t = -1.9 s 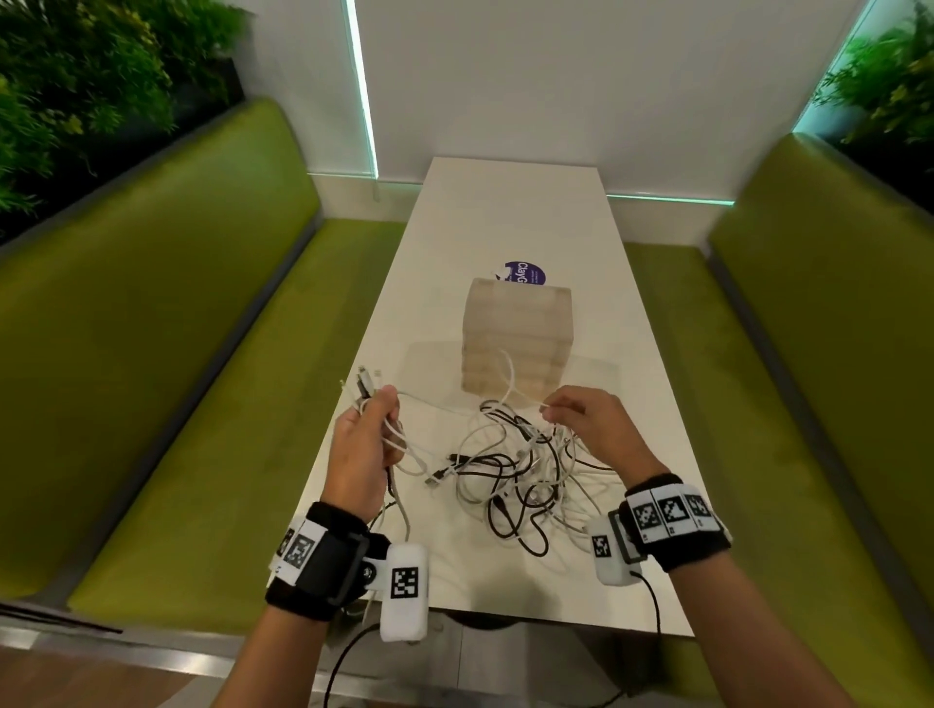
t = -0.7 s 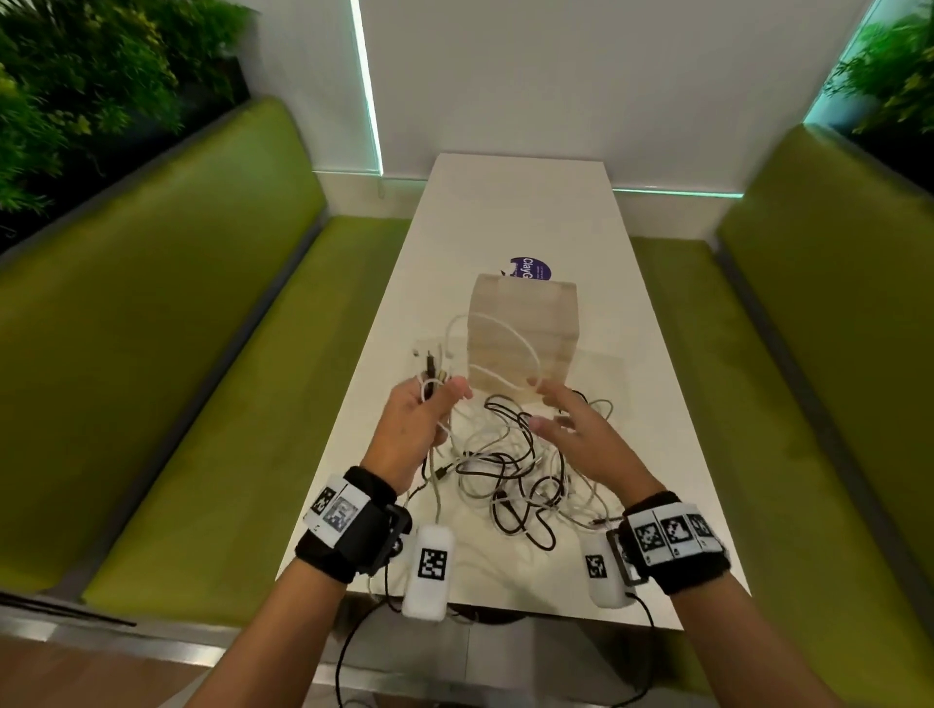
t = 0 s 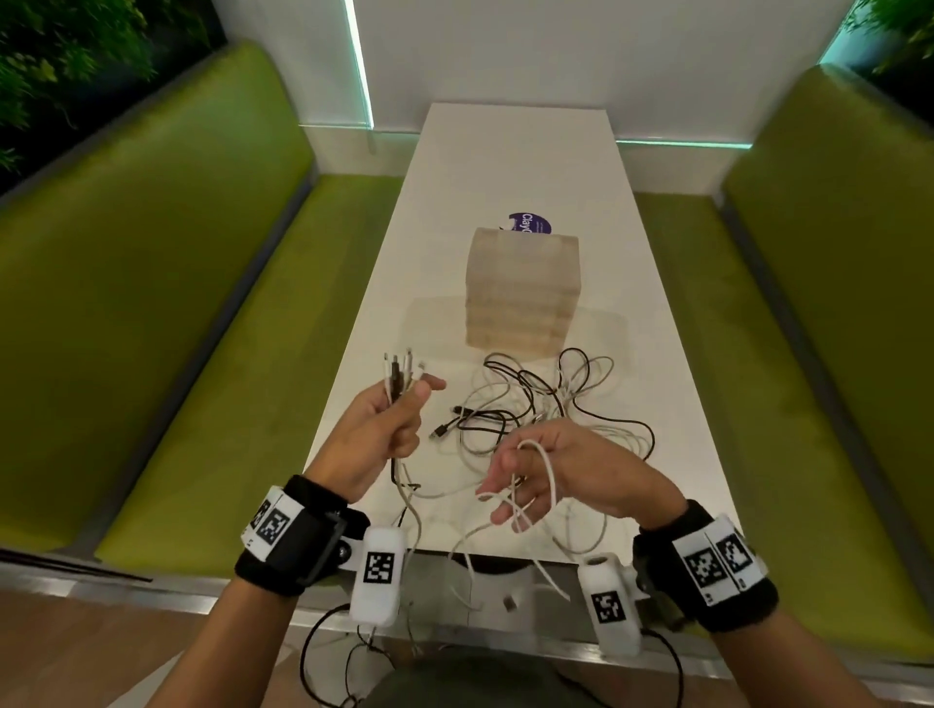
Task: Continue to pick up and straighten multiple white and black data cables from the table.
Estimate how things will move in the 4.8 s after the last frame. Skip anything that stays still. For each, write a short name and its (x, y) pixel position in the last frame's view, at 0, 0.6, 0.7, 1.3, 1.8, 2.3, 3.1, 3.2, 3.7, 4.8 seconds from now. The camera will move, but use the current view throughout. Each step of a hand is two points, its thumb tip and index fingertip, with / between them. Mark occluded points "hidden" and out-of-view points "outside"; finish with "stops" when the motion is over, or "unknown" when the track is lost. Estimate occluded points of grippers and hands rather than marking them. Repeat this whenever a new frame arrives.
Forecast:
bundle of data cables: (398, 404) (374, 390) (378, 389) (405, 422) (427, 404) (398, 379) (400, 376) (402, 375) (457, 417) (479, 439)
white data cable: (522, 504) (463, 523) (470, 537) (446, 517) hidden hidden hidden hidden hidden hidden
long white data cable: hidden hidden hidden (467, 440) (504, 366) (480, 374) (575, 303) (606, 287) (551, 267) (526, 295)
left hand: (424, 387)/(442, 388) (391, 371)/(405, 389) (393, 368)/(407, 388) (422, 404)/(442, 415) (445, 391)/(448, 401) (418, 367)/(424, 374) (416, 364)/(426, 353) (420, 366)/(419, 352) (473, 390)/(489, 414) (501, 405)/(529, 433)
right hand: (497, 459)/(493, 478) (536, 566)/(500, 572) (526, 549)/(503, 553) (485, 441)/(481, 447) (531, 374)/(518, 378) (591, 419)/(596, 425) (639, 318)/(628, 340) (632, 315)/(620, 337) (576, 310)/(585, 303) (544, 334)/(565, 332)

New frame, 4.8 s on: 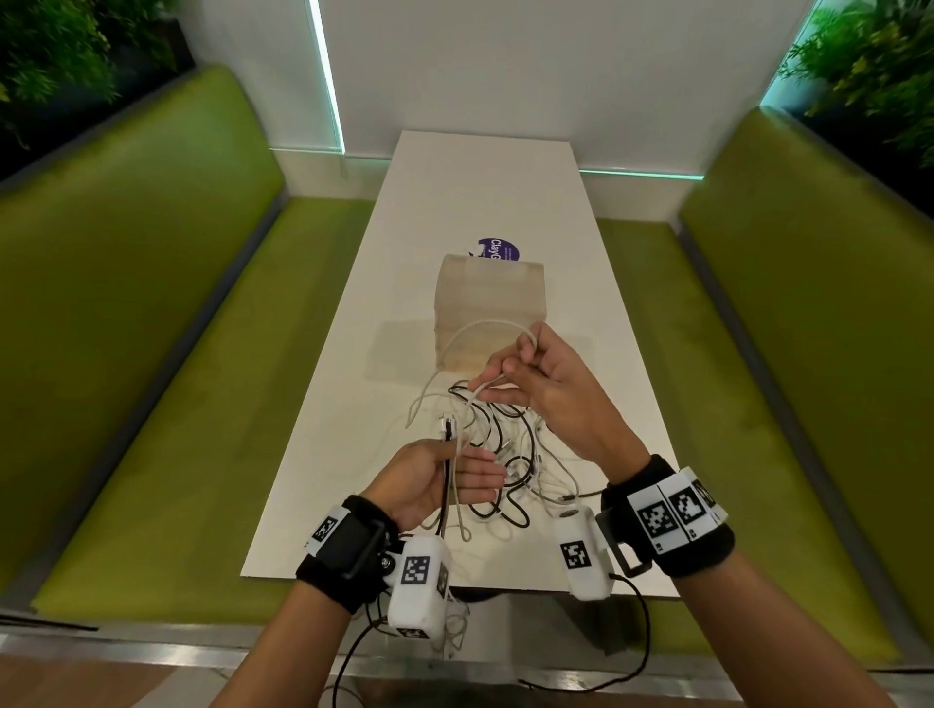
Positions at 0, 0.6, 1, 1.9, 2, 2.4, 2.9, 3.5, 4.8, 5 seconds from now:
bundle of data cables: (447, 467) (389, 438) (372, 435) (300, 415) (305, 415) (280, 410) (387, 409) (241, 391) (198, 383) (329, 384)
tangle of black and white cables: (511, 457) (511, 457) (511, 457) (511, 457) (511, 457) (511, 457) (511, 457) (511, 457) (476, 445) (471, 445)
long white data cable: (489, 324) (467, 402) (430, 403) (382, 471) (382, 472) (384, 454) (427, 425) (373, 323) (341, 374) (379, 408)
left hand: (469, 432)/(497, 459) (396, 404)/(405, 425) (395, 416)/(399, 444) (305, 386)/(331, 400) (312, 384)/(336, 401) (286, 379)/(312, 395) (408, 387)/(435, 392) (259, 357)/(275, 381) (218, 349)/(243, 373) (348, 355)/(353, 384)
right hand: (508, 362)/(528, 360) (543, 424)/(571, 365) (493, 404)/(502, 352) (514, 417)/(556, 378) (516, 433)/(497, 375) (432, 459)/(434, 465) (408, 392)/(435, 389) (492, 365)/(485, 382) (483, 377)/(494, 385) (476, 375)/(467, 385)

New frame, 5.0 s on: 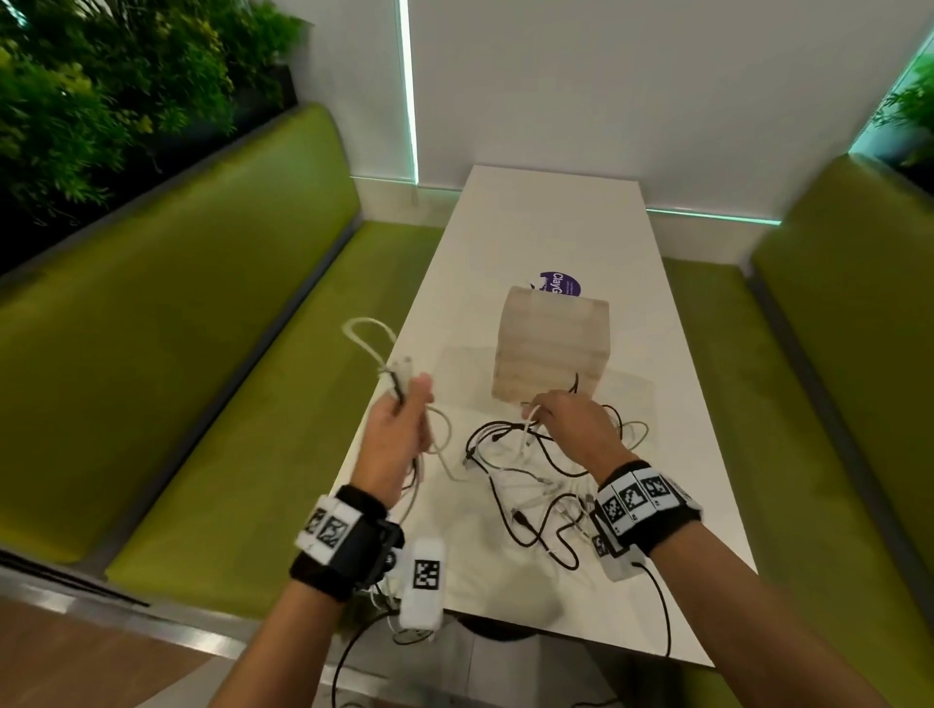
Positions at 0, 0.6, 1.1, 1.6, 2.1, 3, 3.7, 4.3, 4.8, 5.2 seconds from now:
bundle of data cables: (403, 403) (474, 425) (434, 428) (420, 432) (422, 435) (430, 449) (448, 448) (451, 454) (493, 465) (496, 445)
tangle of black and white cables: (540, 479) (567, 494) (567, 494) (567, 494) (567, 494) (567, 494) (567, 494) (567, 494) (584, 496) (575, 511)
long white data cable: (442, 431) (511, 428) (522, 523) (489, 700) (497, 637) hidden hidden hidden hidden hidden
grey-white data cable: hidden hidden hidden hidden hidden hidden hidden (603, 507) (612, 489) (525, 459)
left hand: (422, 377)/(425, 405) (508, 409)/(498, 440) (460, 406)/(454, 442) (443, 412)/(438, 441) (444, 420)/(437, 451) (455, 435)/(466, 454) (475, 435)/(479, 457) (474, 444)/(486, 464) (517, 457)/(526, 481) (507, 423)/(538, 441)
right hand: (536, 407)/(526, 417) (529, 421)/(517, 390) (514, 556)/(510, 560) (518, 673)/(478, 643) (503, 550)/(512, 513) (588, 508)/(594, 514) (624, 496)/(626, 492) (599, 550)/(601, 543) (636, 487)/(632, 498) (538, 465)/(538, 460)

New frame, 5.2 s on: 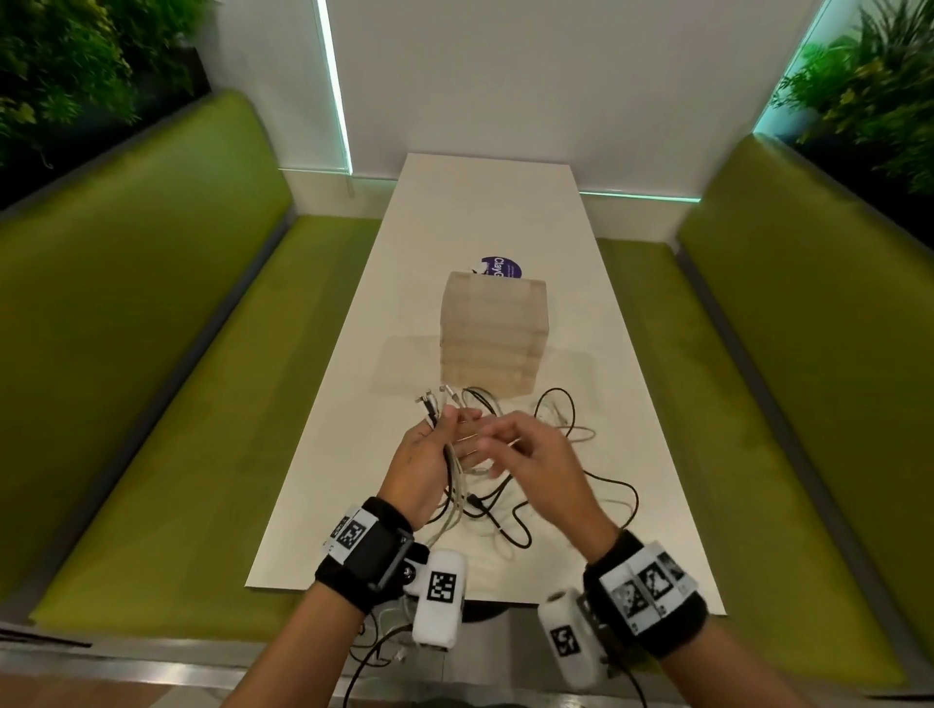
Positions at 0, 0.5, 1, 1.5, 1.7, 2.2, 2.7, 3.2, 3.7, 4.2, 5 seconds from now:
bundle of data cables: (441, 428) (364, 395) (405, 411) (318, 369) (303, 375) (437, 403) (407, 390) (394, 399) (406, 386) (418, 441) (381, 436)
tangle of black and white cables: (514, 482) (514, 482) (459, 464) (479, 466) (478, 462) (491, 464) (490, 464) (483, 466) (490, 468) (499, 469) (499, 469)
grey-white data cable: (470, 438) (446, 431) (443, 405) (421, 385) (416, 394) (466, 405) (458, 406) (445, 394) (448, 401) (457, 453) (464, 563)
left hand: (450, 405)/(482, 420) (365, 365)/(385, 377) (425, 384)/(441, 399) (335, 336)/(353, 358) (320, 344)/(344, 365) (463, 387)/(467, 405) (432, 375)/(439, 390) (419, 382)/(414, 402) (430, 365)/(438, 385) (450, 441)/(443, 467) (403, 410)/(412, 445)
right hand: (482, 443)/(482, 438) (491, 441)/(493, 459) (480, 396)/(473, 421) (523, 423)/(524, 442) (528, 410)/(525, 431) (481, 410)/(480, 428) (501, 409)/(492, 423) (496, 395)/(485, 402) (493, 400)/(490, 408) (468, 430)/(440, 393) (491, 577)/(468, 584)

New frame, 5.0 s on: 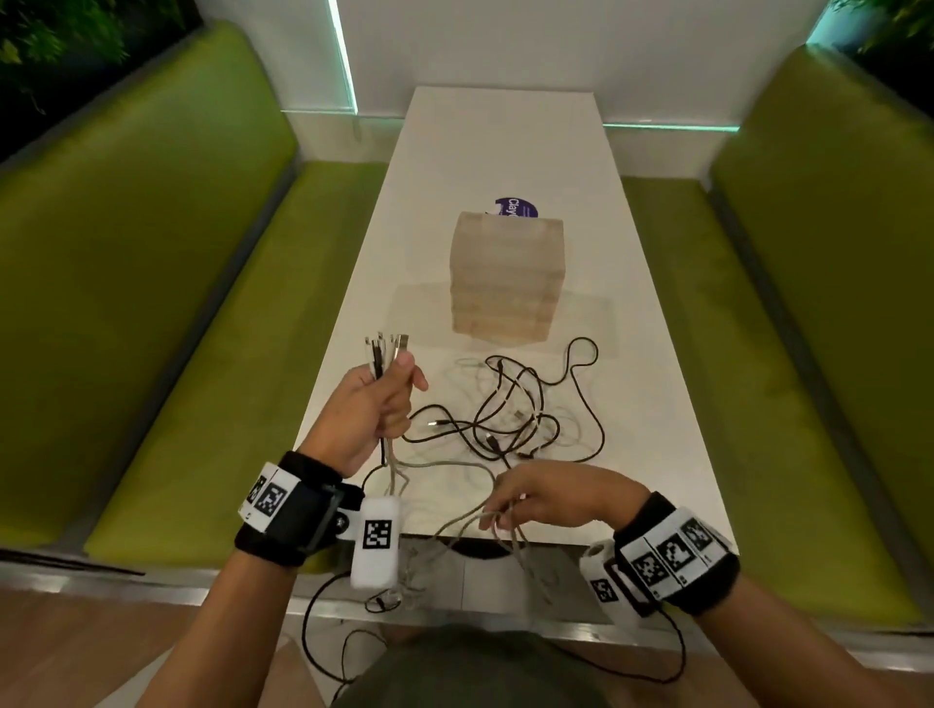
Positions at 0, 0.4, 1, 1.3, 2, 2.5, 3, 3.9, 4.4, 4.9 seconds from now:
bundle of data cables: (387, 380) (382, 377) (376, 370) (384, 373) (433, 385) (442, 383) (435, 391) (437, 397) (367, 343) (249, 326)
tangle of black and white cables: (514, 410) (514, 410) (514, 410) (514, 410) (514, 393) (519, 398) (515, 382) (515, 382) (515, 382) (517, 390)
grey-white data cable: (474, 504) (450, 512) (421, 494) (432, 491) hidden hidden hidden hidden hidden hidden
thin white data cable: hidden hidden hidden hidden hidden hidden (497, 455) (467, 414) (479, 412) (407, 367)
left hand: (408, 353)/(419, 389) (400, 352)/(412, 389) (392, 344)/(405, 380) (402, 349)/(416, 387) (469, 373)/(474, 397) (480, 379)/(477, 392) (467, 380)/(475, 396) (451, 369)/(476, 372) (376, 319)/(398, 322) (251, 290)/(271, 289)
right hand: (502, 517)/(480, 524) (522, 587)/(471, 541) (525, 447)/(524, 453) (552, 425)/(559, 421) (549, 377)/(548, 385) (575, 396)/(556, 385) (481, 474)/(496, 459) (491, 435)/(478, 433) (530, 414)/(533, 430) (563, 389)/(561, 401)

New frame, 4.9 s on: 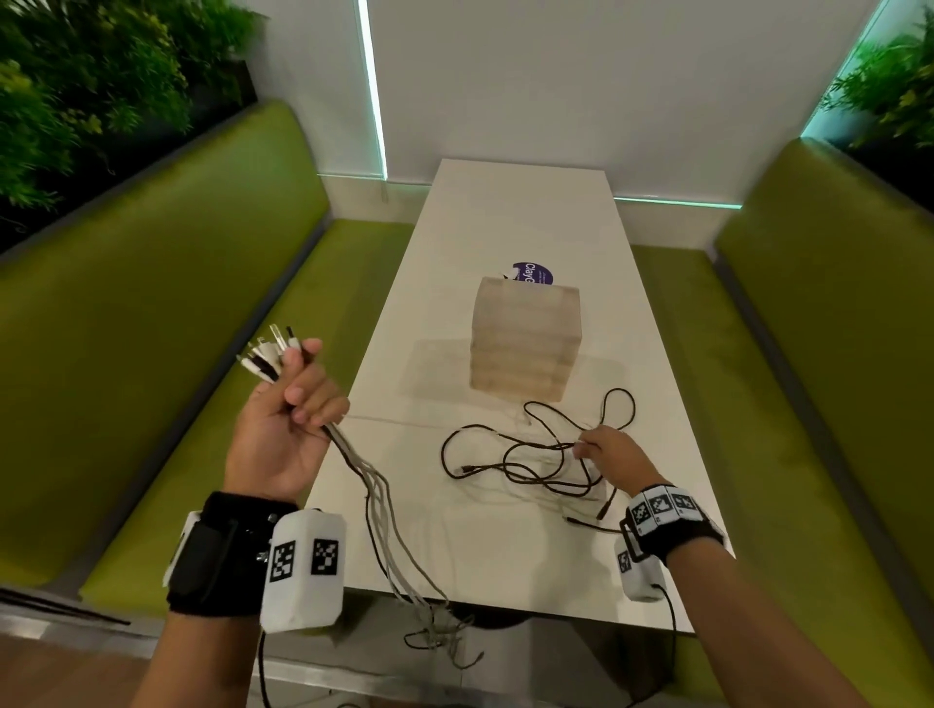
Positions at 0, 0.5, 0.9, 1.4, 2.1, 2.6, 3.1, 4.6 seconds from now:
bundle of data cables: (295, 382) (343, 390) (357, 395) (385, 419) (415, 429) (467, 436) (428, 424) (395, 422)
thin white data cable: (430, 425) (474, 577) (451, 623) hidden hidden hidden hidden hidden
short white data cable: hidden (533, 433) (533, 433) (533, 433) (554, 464) (496, 468) (490, 458) (500, 441)
left hand: (300, 350)/(319, 350) (352, 363)/(374, 362) (369, 368)/(392, 369) (396, 394)/(419, 398) (421, 399)/(446, 412) (487, 415)/(494, 430) (432, 394)/(448, 411) (409, 391)/(428, 408)
right hand: (578, 452)/(576, 464) (523, 523)/(522, 523) (516, 633)/(495, 617) (578, 500)/(570, 505) (597, 489)/(583, 497) (498, 474)/(490, 470) (509, 479)/(514, 504) (519, 524)/(515, 515)

